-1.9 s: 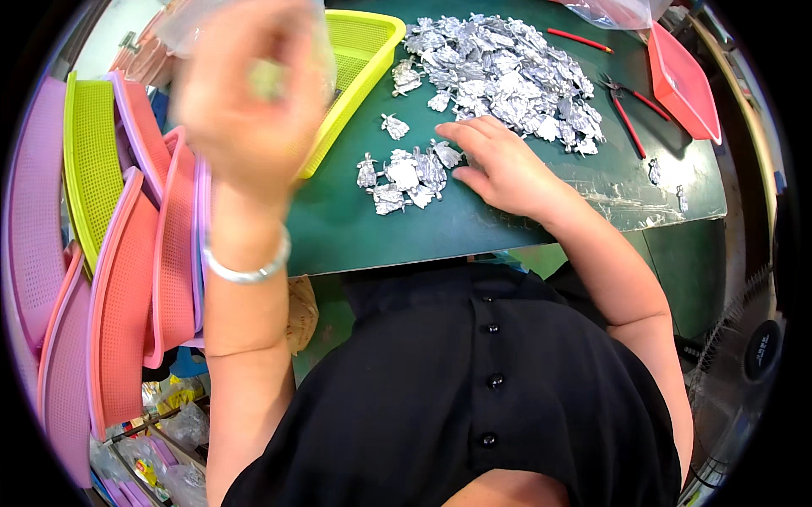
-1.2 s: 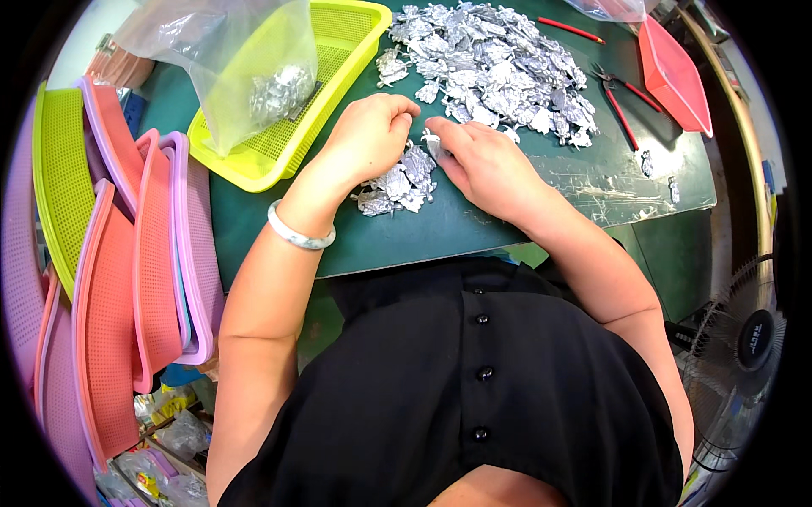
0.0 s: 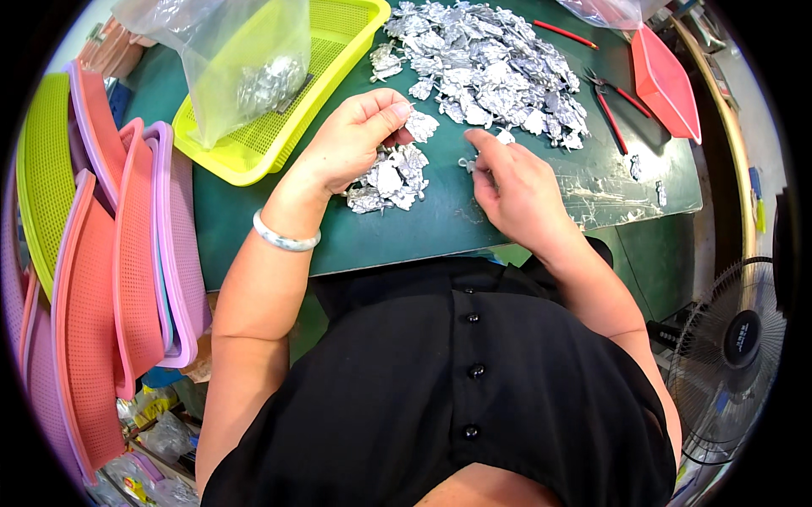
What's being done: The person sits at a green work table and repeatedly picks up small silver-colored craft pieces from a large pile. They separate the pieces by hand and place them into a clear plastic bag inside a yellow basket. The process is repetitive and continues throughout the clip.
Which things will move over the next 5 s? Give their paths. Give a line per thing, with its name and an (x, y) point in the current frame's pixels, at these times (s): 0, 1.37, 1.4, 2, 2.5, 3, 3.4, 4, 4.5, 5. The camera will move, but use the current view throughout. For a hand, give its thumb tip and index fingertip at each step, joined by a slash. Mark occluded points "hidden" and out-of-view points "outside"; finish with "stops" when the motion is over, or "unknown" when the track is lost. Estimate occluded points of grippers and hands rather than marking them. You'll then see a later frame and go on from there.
handful of silver craft pieces: (420, 125) (387, 113) (386, 117) (389, 133) (397, 127) (385, 116) (388, 117) (402, 128) (403, 135) (389, 142)
silver craft piece: hidden hidden hidden hidden hidden (406, 163) (430, 128) (412, 125) (412, 134) hidden
left hand: (408, 108)/(414, 116) (377, 95)/(385, 90) (377, 96)/(386, 90) (400, 102)/(407, 105) (390, 108)/(404, 97) (375, 90)/(397, 88) (385, 98)/(391, 87) (400, 108)/(413, 99) (403, 114)/(414, 101) (403, 116)/(409, 105)
right hand: (485, 175)/(475, 139) (425, 169)/(419, 123) (426, 168)/(419, 122) (437, 137)/(436, 85) (423, 181)/(422, 122) (423, 174)/(417, 123) (443, 131)/(451, 92) (448, 140)/(447, 97) (442, 184)/(432, 141) (459, 167)/(449, 120)

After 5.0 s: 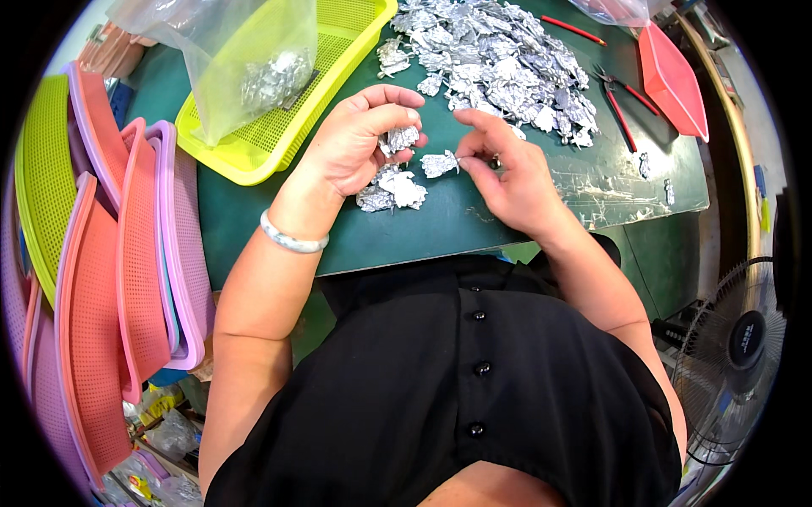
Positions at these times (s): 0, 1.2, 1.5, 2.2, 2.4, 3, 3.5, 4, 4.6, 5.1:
handful of silver craft pieces: (398, 139) (399, 121) (403, 127) (409, 151) stops
silver craft piece: hidden hidden (411, 121) (436, 110) (436, 113) (436, 114) (435, 116) (432, 115) (433, 118) (436, 121)
silver craft piece: hidden (422, 193) (448, 139) (477, 112) (479, 113) (480, 114) (481, 116) (475, 126) (473, 127) (467, 131)
left hand: (412, 112)/(418, 101) (405, 96)/(404, 93) (408, 94)/(405, 95) (423, 121)/(422, 116) (428, 126)/(424, 119) (428, 127)/(425, 121) (423, 113)/(423, 121) stops
right hand: (469, 164)/(460, 117) (429, 210)/(432, 179) (449, 149)/(440, 113) (453, 120)/(454, 94) (453, 121)/(453, 95) (453, 123)/(455, 94) (454, 125)/(453, 95) (471, 134)/(459, 94) (480, 136)/(463, 97) (476, 135)/(454, 105)

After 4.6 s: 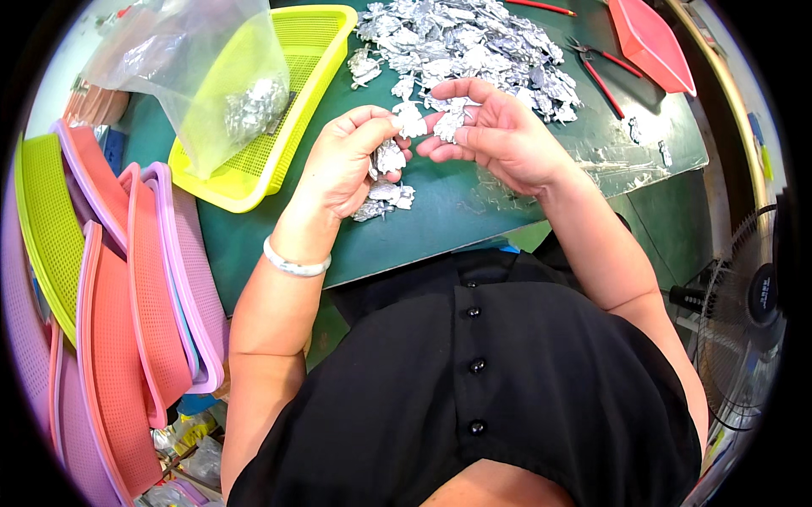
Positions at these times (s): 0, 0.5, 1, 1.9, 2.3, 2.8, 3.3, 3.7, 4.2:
handful of silver craft pieces: (388, 156) (390, 158) (393, 160) (395, 162) (395, 162) (394, 162) (388, 146) (362, 126) (364, 131)
silver craft piece: (409, 120) (412, 123) (415, 125) (417, 125) (417, 125) (416, 125) (384, 99) hidden hidden
silver craft piece: (449, 122) (443, 127) (442, 128) (444, 125) (444, 125) (444, 124) (406, 107) hidden hidden
right hand: (456, 130)/(435, 94) (451, 130)/(428, 104) (452, 131)/(427, 103) (452, 130)/(428, 99) (453, 129)/(428, 99) (452, 128)/(427, 97) (413, 115)/(395, 90) (419, 154)/(405, 115) (431, 165)/(409, 141)

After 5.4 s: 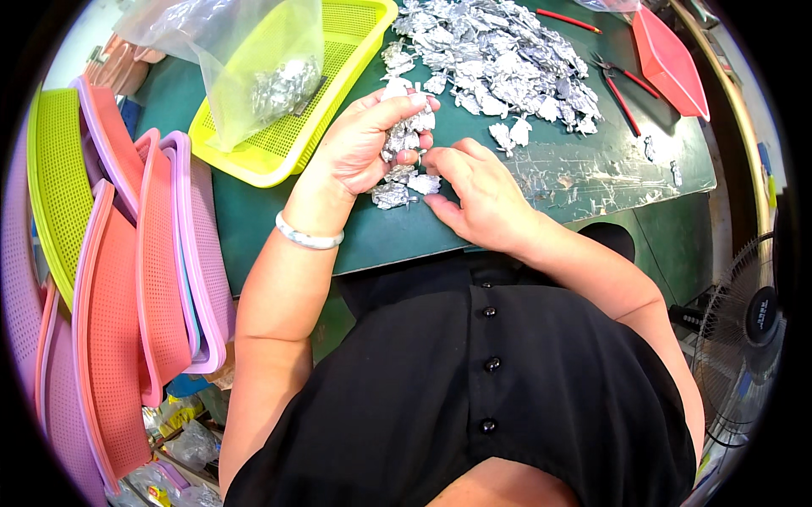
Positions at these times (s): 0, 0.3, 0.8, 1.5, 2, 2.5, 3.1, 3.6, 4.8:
handful of silver craft pieces: (406, 123) (402, 117) (412, 120) (402, 97) hidden hidden hidden hidden hidden
small bunch of silver craft pieces: hidden hidden hidden hidden (390, 171) (390, 171) (410, 166) (466, 142) (426, 130)
silver craft piece: (424, 184) (436, 173) (448, 139) (438, 116) hidden hidden hidden hidden hidden
left hand: (418, 96)/(433, 105) (413, 99)/(427, 93) (440, 121)/(444, 112) (426, 101)/(427, 93) unknown
right hand: (436, 201)/(430, 168) (446, 186)/(449, 150) (470, 135)/(456, 131) (475, 138)/(457, 117) (472, 151)/(459, 139) (463, 159)/(449, 144) (436, 155)/(414, 124) (493, 127)/(458, 91) (480, 119)/(454, 91)

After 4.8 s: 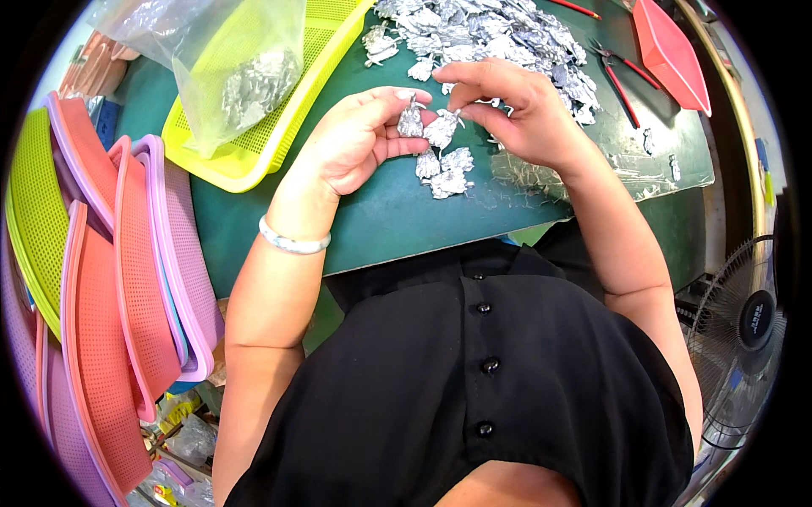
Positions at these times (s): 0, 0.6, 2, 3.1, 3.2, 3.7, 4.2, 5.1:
small bunch of silver craft pieces: (411, 120) (422, 123) (406, 127) (417, 136) (416, 133) (413, 129) (384, 115) (408, 128)
silver craft piece: (441, 128) (425, 123) hidden hidden hidden hidden hidden hidden
silver craft piece: hidden hidden (427, 158) (427, 158) (427, 158) (427, 158) (435, 142) (424, 123)
left hand: (403, 88)/(428, 98) (404, 94)/(427, 99) (416, 100)/(419, 104) (421, 104)/(433, 105) (419, 102)/(425, 103) (414, 95)/(422, 99) (380, 81)/(392, 87) (413, 96)/(417, 97)
right hand: (470, 109)/(442, 79) (482, 163)/(459, 123) (464, 202)/(450, 148) (439, 154)/(462, 89) (445, 153)/(464, 94) (440, 163)/(438, 120) (449, 150)/(446, 109) (474, 194)/(455, 149)

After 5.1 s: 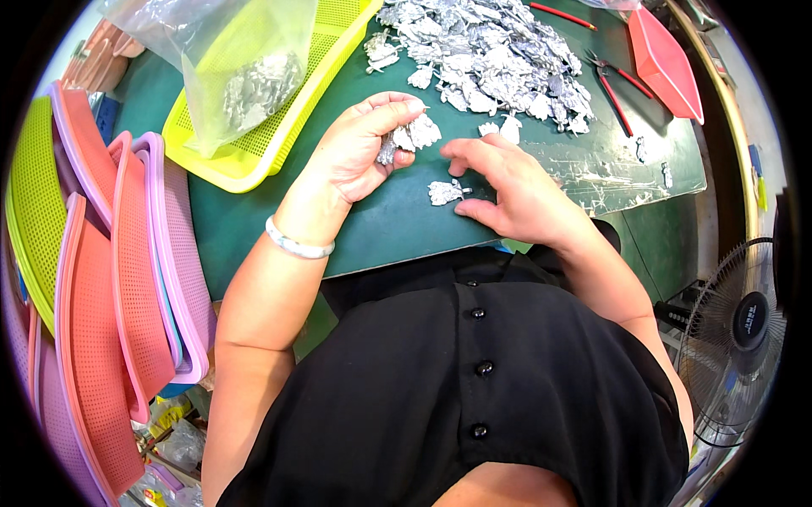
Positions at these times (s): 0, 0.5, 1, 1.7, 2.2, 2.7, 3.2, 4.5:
small bunch of silver craft pieces: (407, 134) (407, 135) (421, 160) (418, 160) (416, 159) (424, 157) outside hidden
silver craft piece: (445, 191) (449, 183) (448, 155) (444, 149) (443, 148) (447, 148) hidden hidden
left hand: (413, 103)/(416, 104) (405, 99)/(415, 104) (431, 121)/(447, 135) (434, 133)/(445, 132) (433, 134)/(443, 129) (436, 138)/(445, 129) outside (752, 162)/(730, 132)
right hand: (470, 200)/(453, 155) (475, 183)/(456, 139) (475, 149)/(455, 101) (468, 141)/(441, 85) (465, 140)/(443, 90) (470, 139)/(447, 94) (514, 136)/(514, 101) (399, 237)/(385, 229)

